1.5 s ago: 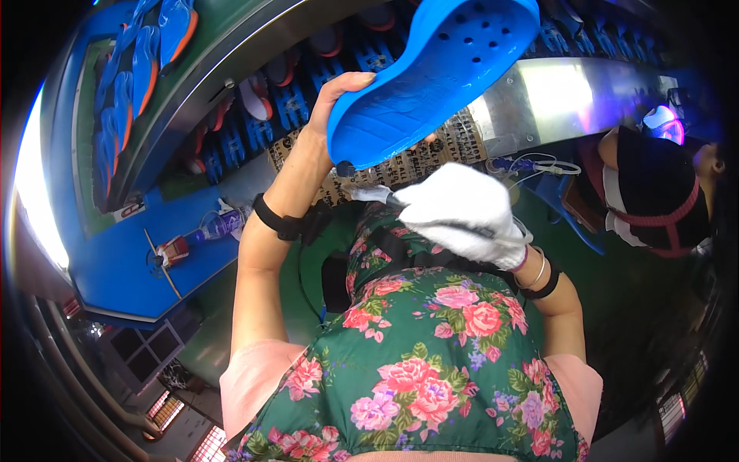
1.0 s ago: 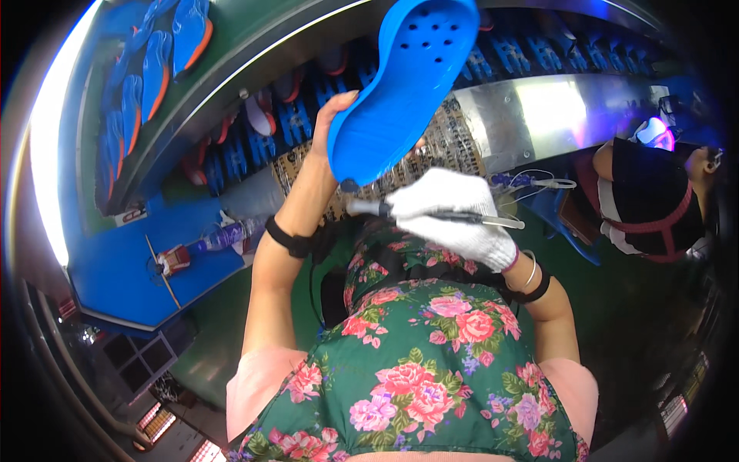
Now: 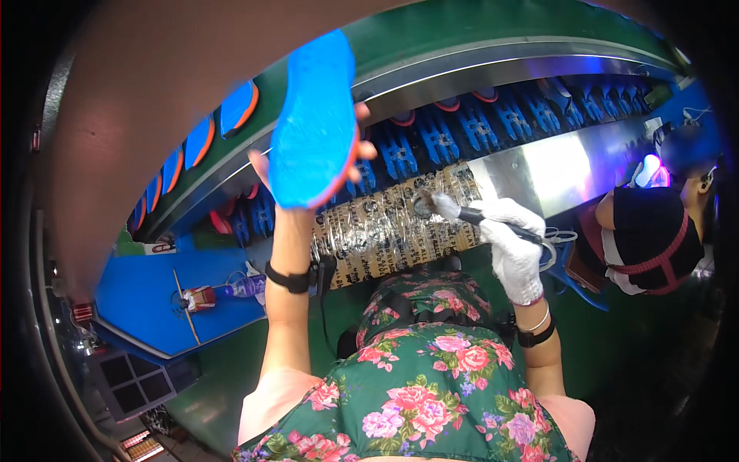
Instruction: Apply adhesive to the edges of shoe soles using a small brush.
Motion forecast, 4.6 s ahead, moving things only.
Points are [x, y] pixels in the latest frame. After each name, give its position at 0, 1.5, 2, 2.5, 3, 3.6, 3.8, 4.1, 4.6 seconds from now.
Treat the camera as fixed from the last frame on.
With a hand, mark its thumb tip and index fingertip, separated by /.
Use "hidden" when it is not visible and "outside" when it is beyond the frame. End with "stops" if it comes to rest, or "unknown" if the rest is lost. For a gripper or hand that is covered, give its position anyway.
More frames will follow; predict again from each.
small adhesive brush: [471, 216] [495, 224] [493, 221] [483, 222] [451, 215] [422, 207] [444, 180] [426, 205] [422, 224]
blue shoe sole with orange trim: [315, 121] hidden [276, 67] stops
blue shoe sole with orange trim: hidden outside [341, 115] [382, 181] [411, 213] [418, 220] [420, 220] [407, 214] [397, 210]
left hand: [240, 152]/[342, 94] outside/[333, 8] [362, 152]/[302, 121] [381, 205]/[395, 172] [345, 196]/[418, 176] [365, 204]/[424, 183] [353, 205]/[414, 175] [349, 202]/[401, 175] [340, 198]/[395, 180]
right hand: [480, 229]/[481, 214] [497, 232]/[497, 222] [495, 231]/[497, 216] [494, 237]/[495, 220] [462, 232]/[462, 212] [443, 241]/[437, 211] [453, 226]/[450, 200] [440, 241]/[434, 216] [427, 259]/[418, 245]

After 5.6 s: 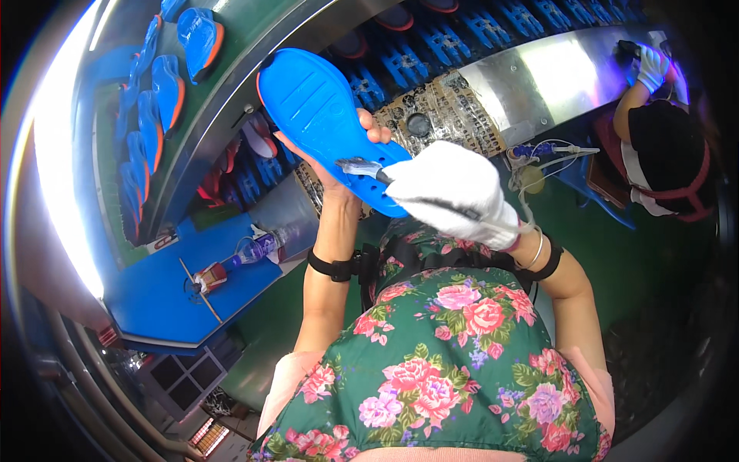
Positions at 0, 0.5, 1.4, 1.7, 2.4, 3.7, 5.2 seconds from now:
small adhesive brush: [388, 177] [395, 201] [428, 142] [443, 144] [424, 155] [372, 136] [387, 225]
blue shoe sole with orange trim: [333, 129] [351, 120] [386, 128] [409, 148] [386, 129] [358, 100] [370, 85]
left hand: [272, 142]/[354, 111] [284, 108]/[369, 86] [348, 99]/[405, 94] [392, 135]/[408, 116] [350, 160]/[412, 107] [318, 119]/[398, 85] [315, 104]/[401, 78]
right hand: [404, 207]/[392, 196] [410, 226]/[396, 218] [445, 158]/[439, 140] [456, 158]/[449, 143] [440, 176]/[436, 162] [392, 175]/[379, 156] [411, 234]/[400, 225]

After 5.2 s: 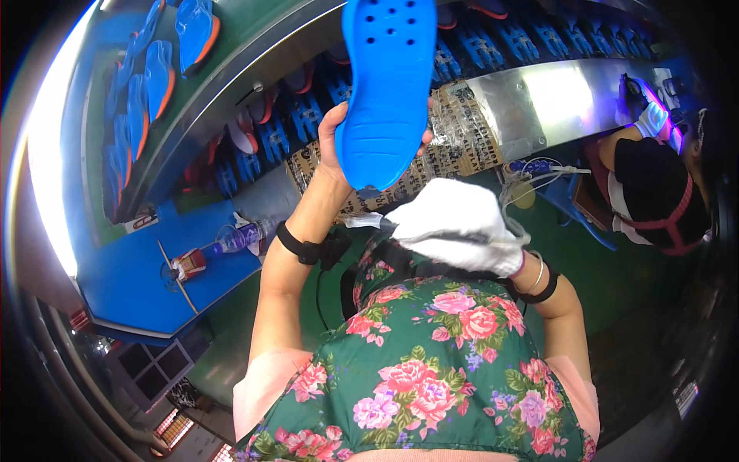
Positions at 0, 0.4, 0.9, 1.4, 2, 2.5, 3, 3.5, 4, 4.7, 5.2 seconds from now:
small adhesive brush: [390, 225] [400, 209] [409, 232] [415, 196] [385, 209] [459, 64] [490, 148] [448, 156] [460, 152] [492, 158] [486, 140]
blue shoe sole with orange trim: [387, 87] [428, 97] [444, 119] [443, 122] [396, 94] [401, 123] [252, 71] [240, 16] outside stops
blue shoe sole with orange trim: hidden hidden hidden hidden hidden hidden hidden hidden hidden outside [396, 105]
left hand: [330, 96]/[416, 84] [370, 88]/[434, 103] [391, 112]/[443, 120] [392, 114]/[438, 118] [343, 91]/[417, 96] [360, 120]/[423, 121] [185, 133]/[304, 29] [199, 24]/outside outside [294, 48]/[254, 24] [390, 135]/[402, 92]
right hand: [412, 237]/[404, 226] [420, 242]/[401, 232] [432, 250]/[413, 243] [432, 230]/[417, 223] [405, 230]/[398, 219] [461, 106]/[448, 90] [498, 166]/[500, 149] [457, 165]/[456, 151] [461, 160]/[461, 149] [496, 167]/[494, 155] [499, 160]/[501, 139]

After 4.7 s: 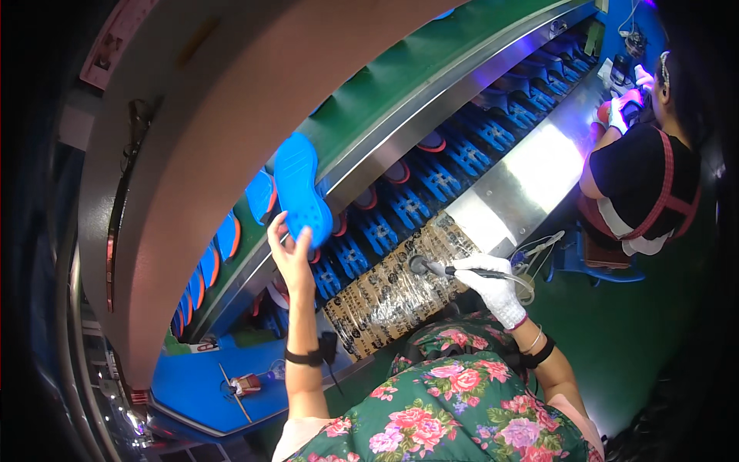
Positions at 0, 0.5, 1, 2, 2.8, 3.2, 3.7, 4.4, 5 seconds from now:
small adhesive brush: [455, 271] [417, 268] [397, 226] [390, 274] [397, 283] [404, 301] [407, 319] [440, 277] [423, 263]
blue shoe sole with orange trim: [301, 191] [377, 258] [406, 269] [390, 259] [364, 250] [373, 246] [399, 246] [432, 267] [407, 264]
left hand: [305, 233]/[276, 216] [375, 280]/[382, 246] [350, 267]/[394, 235] [338, 253]/[383, 230] [324, 248]/[384, 226] [322, 241]/[385, 220] [343, 216]/[416, 216] [409, 267]/[428, 258] [368, 283]/[416, 250]
right hand: [460, 277]/[456, 268] [430, 276]/[426, 263] [417, 259]/[404, 241] [406, 289]/[400, 277] [411, 314]/[398, 303] [416, 325]/[403, 316] [422, 331]/[410, 324] [450, 288]/[445, 278] [437, 281]/[432, 271]

